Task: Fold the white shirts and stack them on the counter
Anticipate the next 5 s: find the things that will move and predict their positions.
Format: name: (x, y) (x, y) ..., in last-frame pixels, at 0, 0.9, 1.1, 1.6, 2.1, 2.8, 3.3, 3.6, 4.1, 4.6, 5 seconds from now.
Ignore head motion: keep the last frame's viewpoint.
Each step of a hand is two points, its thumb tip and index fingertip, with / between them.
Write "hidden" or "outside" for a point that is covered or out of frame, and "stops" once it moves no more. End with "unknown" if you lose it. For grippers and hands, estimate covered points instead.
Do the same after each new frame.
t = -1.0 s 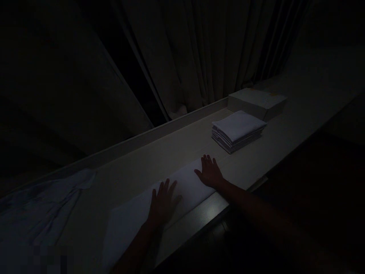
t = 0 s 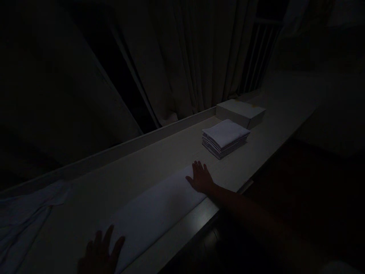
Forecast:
white shirt folded into a flat rectangle: (159, 212) (159, 212) (159, 212) (159, 212) (159, 212) (159, 212) (159, 212) (159, 212) (159, 212) (155, 240) (150, 244)
right hand: (187, 177)/(193, 164) (124, 246)/(127, 220) (102, 268)/(108, 237) (182, 185)/(180, 173) (193, 175)/(192, 164) (178, 183)/(176, 171) (173, 207)/(173, 188) (191, 191)/(193, 175) unknown

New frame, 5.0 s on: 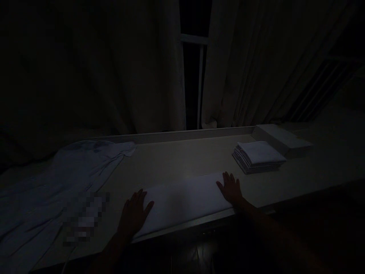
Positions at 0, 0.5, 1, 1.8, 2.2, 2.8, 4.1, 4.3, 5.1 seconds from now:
white shirt folded into a flat rectangle: (182, 202) (182, 202) (190, 214) (184, 217) (189, 202) (190, 204) (192, 202) (190, 203) (187, 202)
left hand: (151, 204)/(147, 194) (146, 238)/(152, 215) (133, 247)/(150, 225) unknown
right hand: (218, 183)/(224, 174) (231, 217)/(229, 196) (243, 218)/(232, 205) (246, 197)/(242, 196) (229, 176)/(232, 181) (237, 195)/(236, 188) (245, 191)/(244, 191) (240, 194)/(240, 195) (220, 193)/(217, 187)

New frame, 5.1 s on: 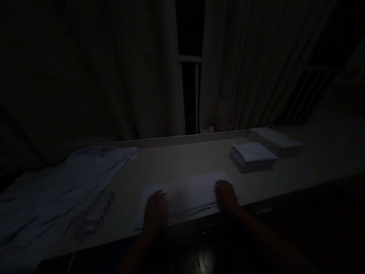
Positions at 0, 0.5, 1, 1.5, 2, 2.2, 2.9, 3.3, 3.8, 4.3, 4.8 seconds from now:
left hand: (166, 202)/(167, 194) (163, 194)/(158, 183) (160, 194)/(148, 185) (159, 193)/(148, 184) (183, 200)/(183, 188) (171, 203)/(168, 190) (159, 194)/(152, 186) (158, 194)/(147, 186) stops
right hand: (216, 188)/(214, 183) (201, 184)/(204, 174) (212, 181)/(218, 171) (212, 181)/(218, 172) (185, 196)/(185, 184) (207, 193)/(208, 181) (212, 179)/(217, 172) (214, 180)/(218, 172) unknown

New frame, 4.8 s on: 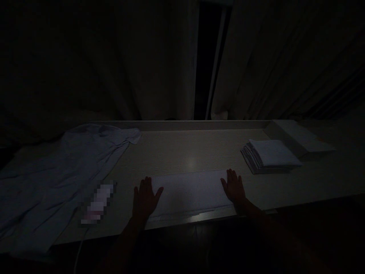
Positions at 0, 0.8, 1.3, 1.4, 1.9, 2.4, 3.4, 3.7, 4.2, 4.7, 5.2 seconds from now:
white shirt folded into a flat rectangle: (191, 195) (191, 195) (191, 195) (191, 195) (189, 198) (188, 200) (192, 202) (193, 203) (184, 204) (176, 199) (176, 198)
left hand: (161, 190)/(149, 179) (146, 216)/(140, 205) (141, 215)/(142, 202) (163, 206)/(165, 195) unknown
right hand: (223, 181)/(228, 171) (223, 183)/(228, 173) (223, 182)/(228, 172) (223, 181)/(228, 172) (232, 183)/(235, 186) (234, 183)/(237, 184) (222, 168)/(224, 167) (217, 169)/(215, 160) (193, 176)/(191, 166) unknown

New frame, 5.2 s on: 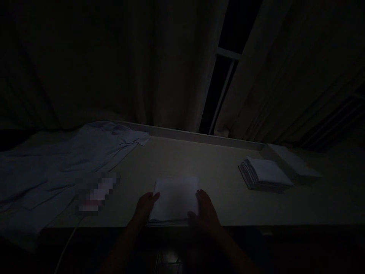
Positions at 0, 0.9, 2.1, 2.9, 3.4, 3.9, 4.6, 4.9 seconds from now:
white shirt folded into a flat rectangle: (176, 199) (177, 201) (180, 198) (181, 194) stops
left hand: (160, 194)/(157, 198) (157, 190)/(154, 190) (176, 187)/(173, 177) (177, 186)/(173, 176) (177, 187)/(174, 175) (177, 187)/(173, 176) (202, 185)/(201, 177) (199, 189)/(198, 176)

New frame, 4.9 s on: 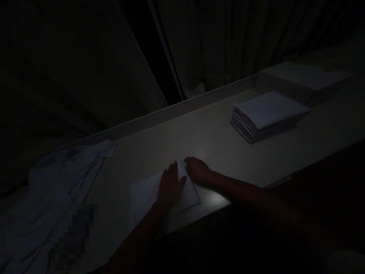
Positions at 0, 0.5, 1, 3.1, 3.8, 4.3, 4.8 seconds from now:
white shirt folded into a flat rectangle: (163, 194) (163, 194) (163, 194) (166, 197) (165, 199) (168, 204) (143, 171)
left hand: (184, 179)/(178, 164) (185, 178)/(179, 164) (186, 179)/(174, 166) (155, 191)/(146, 181) (144, 194)/(130, 192) (151, 194)/(153, 197) (123, 182)/(119, 175)
right hand: (187, 167)/(183, 162) (181, 166)/(177, 158) (178, 166)/(177, 159) (176, 166)/(184, 166) (186, 210)/(187, 175) (186, 177)/(193, 181) (188, 155)/(183, 150)

